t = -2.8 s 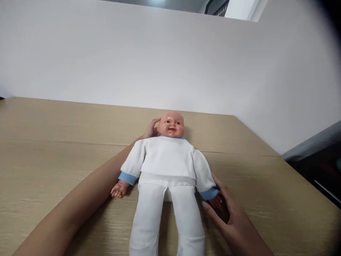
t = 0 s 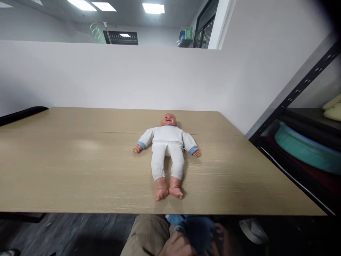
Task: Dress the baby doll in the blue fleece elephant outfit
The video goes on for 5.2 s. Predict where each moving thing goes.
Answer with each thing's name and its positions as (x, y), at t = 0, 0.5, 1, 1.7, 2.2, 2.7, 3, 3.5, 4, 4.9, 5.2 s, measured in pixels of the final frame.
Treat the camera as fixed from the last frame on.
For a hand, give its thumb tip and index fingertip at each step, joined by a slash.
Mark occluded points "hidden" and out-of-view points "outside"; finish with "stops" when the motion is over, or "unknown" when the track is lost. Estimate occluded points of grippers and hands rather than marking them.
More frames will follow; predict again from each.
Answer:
blue fleece elephant outfit: (195, 230) (193, 234) (190, 252) (175, 193) (169, 158) (171, 145) (169, 146) (168, 146) (169, 146) (169, 142) (171, 142)

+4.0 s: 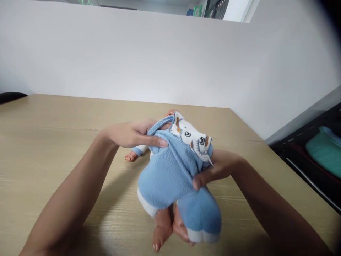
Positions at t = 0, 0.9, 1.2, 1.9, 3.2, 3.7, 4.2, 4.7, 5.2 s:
blue fleece elephant outfit: (177, 171) (177, 165) (182, 165) (183, 208) (176, 189) (173, 222) (171, 215) (171, 192) (177, 192)
left hand: (168, 154)/(165, 151) (161, 158)/(149, 160) (163, 156)/(150, 157) (182, 216)/(171, 190) (160, 178)/(156, 172) (153, 205)/(153, 206) (149, 198)/(151, 194) (149, 183)/(152, 170) (172, 175)/(168, 150)
right hand: (197, 196)/(172, 171) (196, 167)/(175, 156) (190, 163)/(170, 149) (177, 199)/(165, 173) (175, 179)/(176, 180) (167, 209)/(164, 201) (166, 204)/(155, 192) (172, 194)/(167, 171) (188, 177)/(183, 164)

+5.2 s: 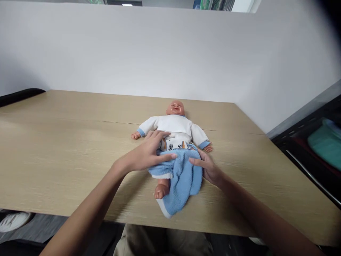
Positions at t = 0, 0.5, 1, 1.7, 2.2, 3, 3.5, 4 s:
blue fleece elephant outfit: (177, 171) (179, 170) (179, 173) (187, 174) (185, 167) (183, 166) (181, 162) (180, 161)
left hand: (173, 155)/(170, 136) (186, 157)/(187, 153) (185, 164)/(190, 159) (187, 168)/(191, 162) (191, 155)/(193, 157) (182, 168)/(186, 170) (178, 174)/(185, 170) (192, 164)/(192, 162)

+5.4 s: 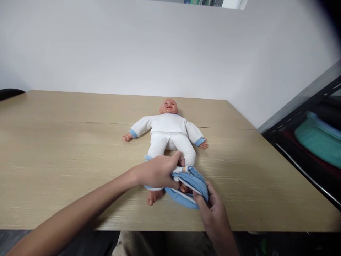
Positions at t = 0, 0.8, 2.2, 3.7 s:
baby doll in white clothes: (168, 133) (168, 133) (168, 133) (169, 140)
blue fleece elephant outfit: (184, 185) (179, 170) (170, 163) (170, 158)
left hand: (179, 186)/(183, 168) (181, 184)/(173, 168) (153, 142)/(151, 145) (147, 149)/(149, 143)
right hand: (194, 190)/(192, 183) (194, 179)/(194, 173) (190, 144)/(186, 145) (189, 154)/(184, 142)

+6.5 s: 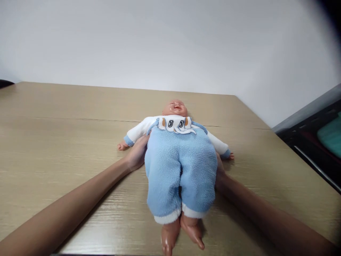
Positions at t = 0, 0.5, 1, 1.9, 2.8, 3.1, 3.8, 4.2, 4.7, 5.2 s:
baby doll in white clothes: (180, 144) (178, 143) (177, 145) (174, 147) (175, 147) (176, 147) (172, 147) (173, 147) stops
blue fleece elephant outfit: (180, 162) (178, 162) (177, 163) (174, 165) stops
left hand: (158, 135)/(159, 137) (152, 134)/(152, 133) (151, 131)/(151, 130) (158, 125)/(158, 130) (148, 128)/(150, 127) (149, 128)/(148, 130) (140, 124)/(139, 127) (143, 122)/(141, 127) (144, 117)/(142, 122) (148, 117)/(148, 122)

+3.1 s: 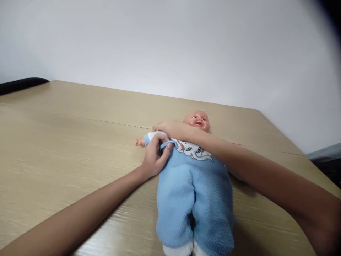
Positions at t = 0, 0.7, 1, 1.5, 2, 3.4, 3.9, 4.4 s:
blue fleece elephant outfit: (194, 191) (192, 189) (191, 188) stops
left hand: (171, 143)/(169, 144) (163, 137)/(159, 139) (164, 133)/(161, 137) (166, 129)/(161, 132) (171, 130)/(167, 133) unknown
right hand: (159, 136)/(156, 134) (170, 136)/(163, 135) (172, 136)/(165, 132) (175, 130)/(174, 130) (182, 132)/(186, 135) (192, 130)/(193, 134) (194, 129)/(195, 132) (193, 133)/(199, 137)

